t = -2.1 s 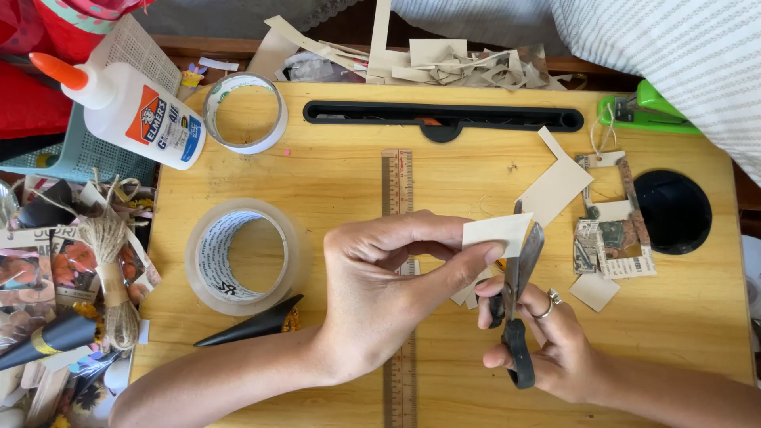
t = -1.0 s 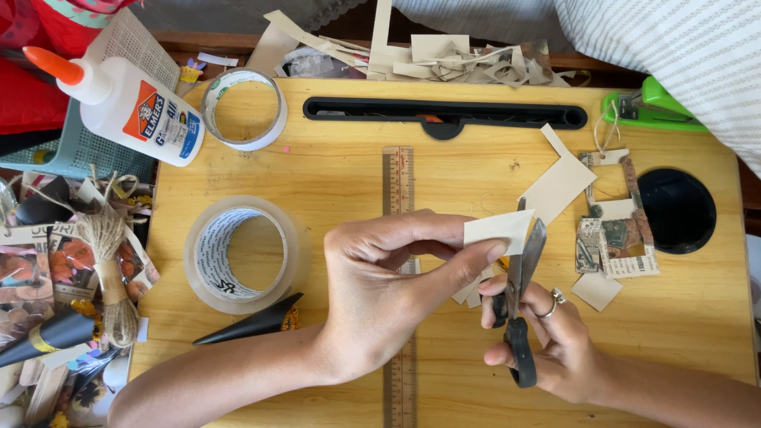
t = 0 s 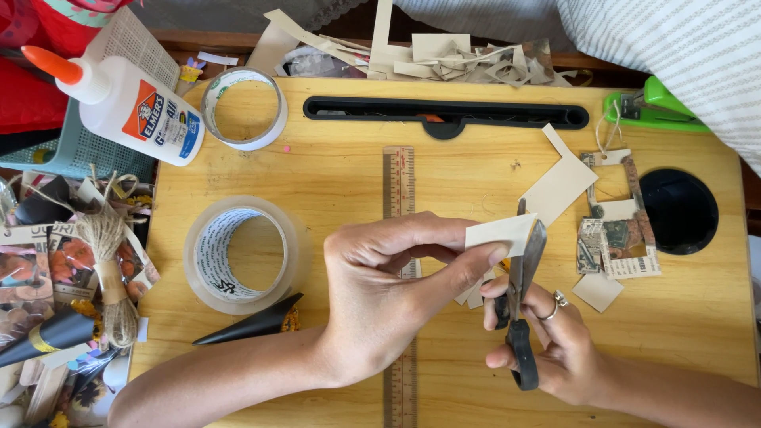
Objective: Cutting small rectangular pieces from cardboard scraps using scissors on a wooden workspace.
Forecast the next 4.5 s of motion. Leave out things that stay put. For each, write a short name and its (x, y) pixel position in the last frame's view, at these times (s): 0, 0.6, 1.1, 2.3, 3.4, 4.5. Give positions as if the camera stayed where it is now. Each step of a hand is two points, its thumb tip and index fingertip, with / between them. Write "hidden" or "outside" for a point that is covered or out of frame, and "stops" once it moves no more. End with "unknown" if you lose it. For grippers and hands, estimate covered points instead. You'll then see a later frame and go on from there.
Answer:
small cream cardboard rectangle: (499, 235) (499, 235) (508, 242) (510, 248) (509, 243) (501, 249)
left hand: (494, 256)/(494, 249) (495, 256)/(490, 246) (503, 262)/(498, 263) (512, 267)/(510, 263) (503, 253)/(509, 251) (507, 262)/(507, 293)
right hand: (490, 358)/(489, 294) (487, 352)/(489, 293) (489, 354)/(492, 290) (492, 352)/(499, 292) (497, 350)/(501, 279) (507, 362)/(494, 290)

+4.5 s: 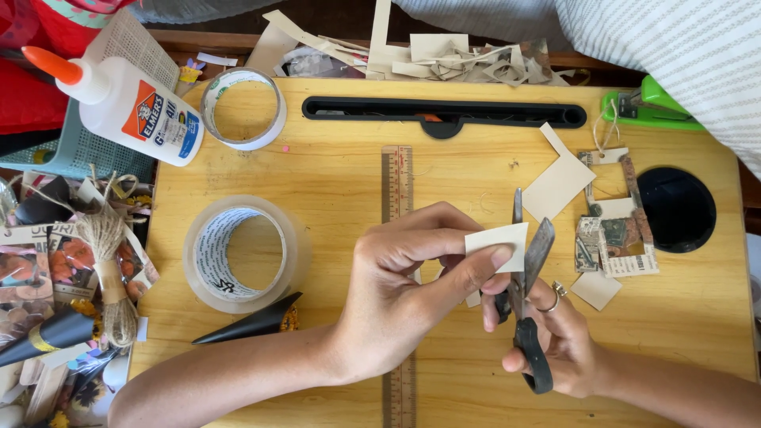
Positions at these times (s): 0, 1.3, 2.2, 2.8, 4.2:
black-handled scissors: (522, 295) (516, 290) (567, 220) (610, 168) (584, 172)
small cream cardboard rectangle: (497, 247) (495, 246) (511, 241) (501, 239) (482, 234)
left hand: (503, 260)/(503, 291) (502, 258)/(507, 272) (489, 236)/(485, 269) (479, 245)/(493, 252) (475, 234)/(493, 231)
right hand: (505, 361)/(492, 289) (490, 337)/(491, 289) (524, 280)/(576, 228) (582, 199)/(650, 179) (562, 244)/(579, 167)

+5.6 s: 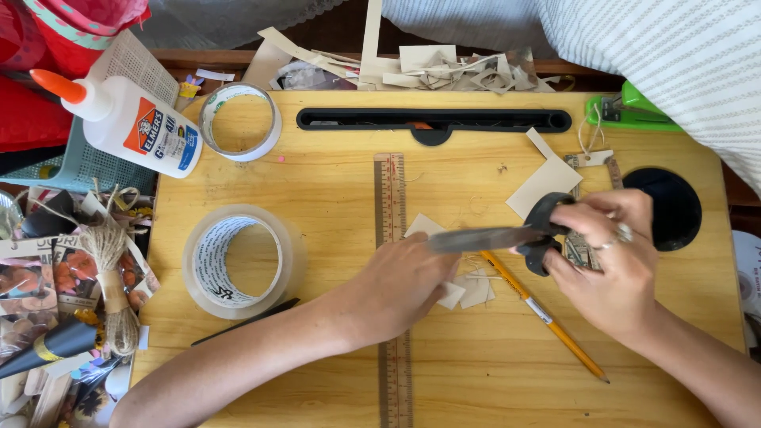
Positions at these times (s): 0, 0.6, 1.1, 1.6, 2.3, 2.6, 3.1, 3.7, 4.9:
black-handled scissors: (523, 235) (539, 209) (566, 211) (508, 291) stops
small cream cardboard rectangle: (449, 294) (474, 274) (490, 286) (455, 235) (461, 236) (458, 232) (459, 231) (459, 231) (469, 244)
left hand: (423, 276)/(469, 259) (467, 259)/(478, 266) (484, 295)/(456, 306) (459, 250)/(423, 285) (465, 253)/(420, 282) (460, 247)/(413, 285) (461, 247)/(421, 284) (459, 250)/(434, 279) (470, 258)/(446, 289)
right hand: (535, 233)/(556, 212) (499, 287)/(500, 269) (516, 277)/(514, 254) (502, 359)/(478, 314) (500, 354)/(486, 314) (496, 352)/(486, 312) (494, 351)/(485, 312) (490, 343)/(486, 310) (492, 341)/(492, 313)

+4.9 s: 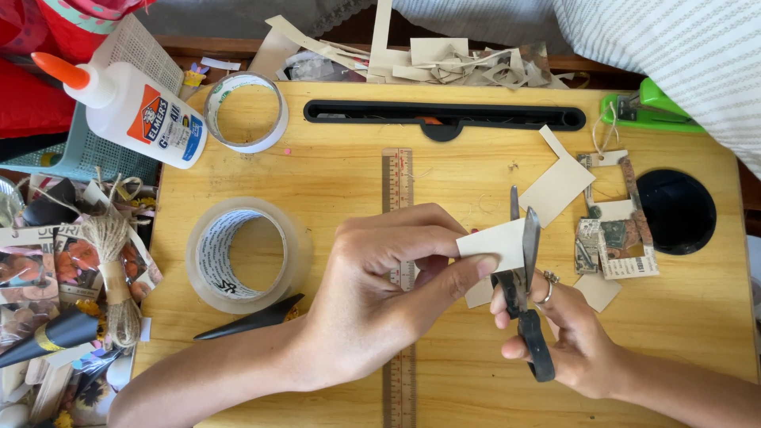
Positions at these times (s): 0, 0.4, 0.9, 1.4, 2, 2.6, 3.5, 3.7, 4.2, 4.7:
black-handled scissors: (523, 290) (521, 287) (567, 224) (598, 193) (572, 233) (640, 191) (556, 246) (587, 218) (592, 210) (606, 247)
small cream cardboard rectangle: (492, 247) (491, 245) (503, 254) (507, 273) (488, 278) (508, 238) (483, 281) (483, 264) (492, 253) (528, 291)
left hand: (490, 261)/(463, 293) (491, 260)/(465, 287) (500, 269)/(471, 291) (493, 283)/(490, 301) (492, 259)/(486, 277) (490, 244)/(483, 265) (479, 270)/(472, 275) (481, 249)/(480, 266) (490, 244)/(487, 254) (516, 293)/(494, 309)
right hand: (501, 344)/(502, 315) (497, 337)/(502, 316) (544, 289)/(557, 293) (559, 260)/(534, 243) (510, 289)/(518, 268) (562, 243)/(555, 229) (501, 302)/(506, 279) (519, 274)/(521, 259) (527, 269)/(524, 261) (551, 311)/(557, 324)

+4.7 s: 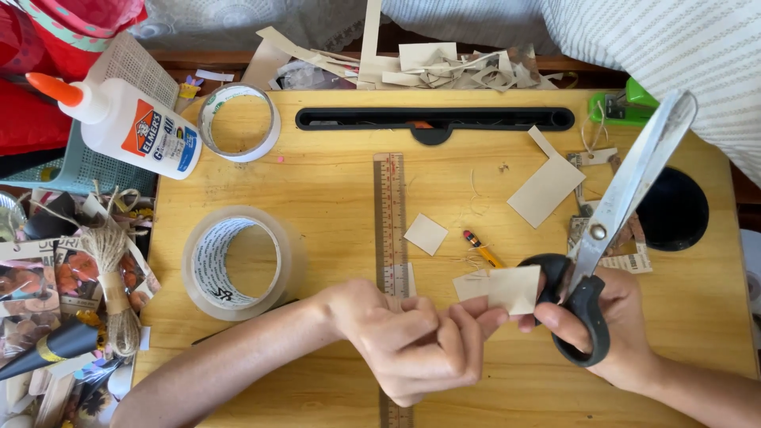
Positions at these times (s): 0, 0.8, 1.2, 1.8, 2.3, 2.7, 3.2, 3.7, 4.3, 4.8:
black-handled scissors: (591, 245) (535, 262) (514, 289) (509, 292) (510, 289) (510, 292) (509, 291) stops
small cream cardboard rectangle: (514, 290) (479, 226) (476, 235) (478, 239) (474, 240) (468, 235) (466, 235) (467, 235) stops
left hand: (499, 293)/(479, 309) (463, 244)/(458, 256) (461, 255)/(454, 268) (466, 256)/(456, 273) (465, 256)/(456, 273) (455, 254)/(453, 266) (454, 252)/(449, 269) (454, 254)/(452, 266) (463, 256)/(458, 276) (461, 256)/(457, 273)
right hand: (538, 309)/(546, 322) (517, 340)/(477, 269) (499, 357)/(479, 315) (489, 348)/(479, 314) (490, 342)/(484, 317) (492, 351)/(483, 319) (490, 345)/(487, 320) (488, 340)/(487, 320) (492, 341)/(489, 315) (488, 331)/(494, 320)

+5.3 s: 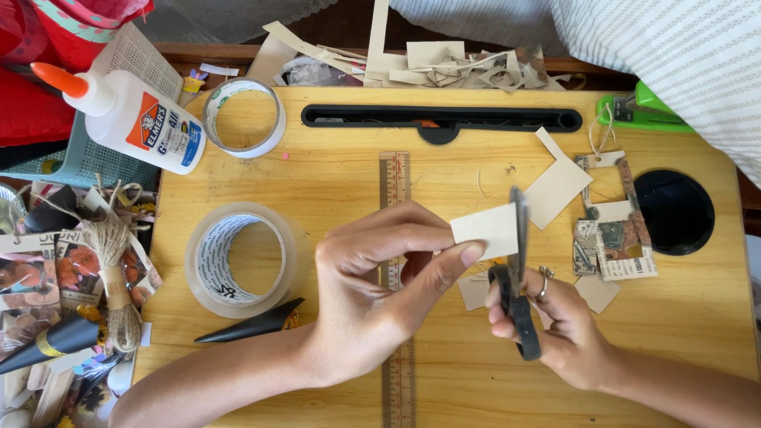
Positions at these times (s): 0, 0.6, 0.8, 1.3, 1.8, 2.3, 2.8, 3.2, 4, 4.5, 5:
black-handled scissors: (516, 281) (601, 211) (612, 187) (608, 199) (632, 228) (614, 198) (585, 206) (583, 205) (577, 193) (585, 188) (574, 218)
small cream cardboard rectangle: (485, 233) (512, 243) (512, 247) (515, 276) (514, 264) (501, 250) (505, 243) (507, 246) (415, 246) (415, 246) hidden
small cream cardboard rectangle: (474, 291) (474, 291) (474, 291) (474, 291) (474, 291) (474, 291) (474, 291) (474, 291) (474, 291) (489, 277) (494, 253)
left hand: (476, 250)/(470, 263) (489, 254)/(494, 259) (490, 257)/(498, 264) (492, 275)/(506, 292) (500, 263)/(524, 305) (482, 256)/(480, 248) (483, 252)/(486, 246) (492, 256)/(496, 229) (465, 301)/(454, 291) (459, 279)/(470, 284) (487, 255)/(486, 269)
right hand: (492, 325)/(490, 309) (550, 276)/(531, 246) (560, 248)/(541, 241) (551, 258)/(540, 257) (536, 268)/(547, 252) (545, 251)/(535, 238) (526, 266)/(523, 257) (526, 265)/(525, 258) (527, 254)/(520, 248) (531, 248)/(527, 239) (509, 285)/(512, 253)

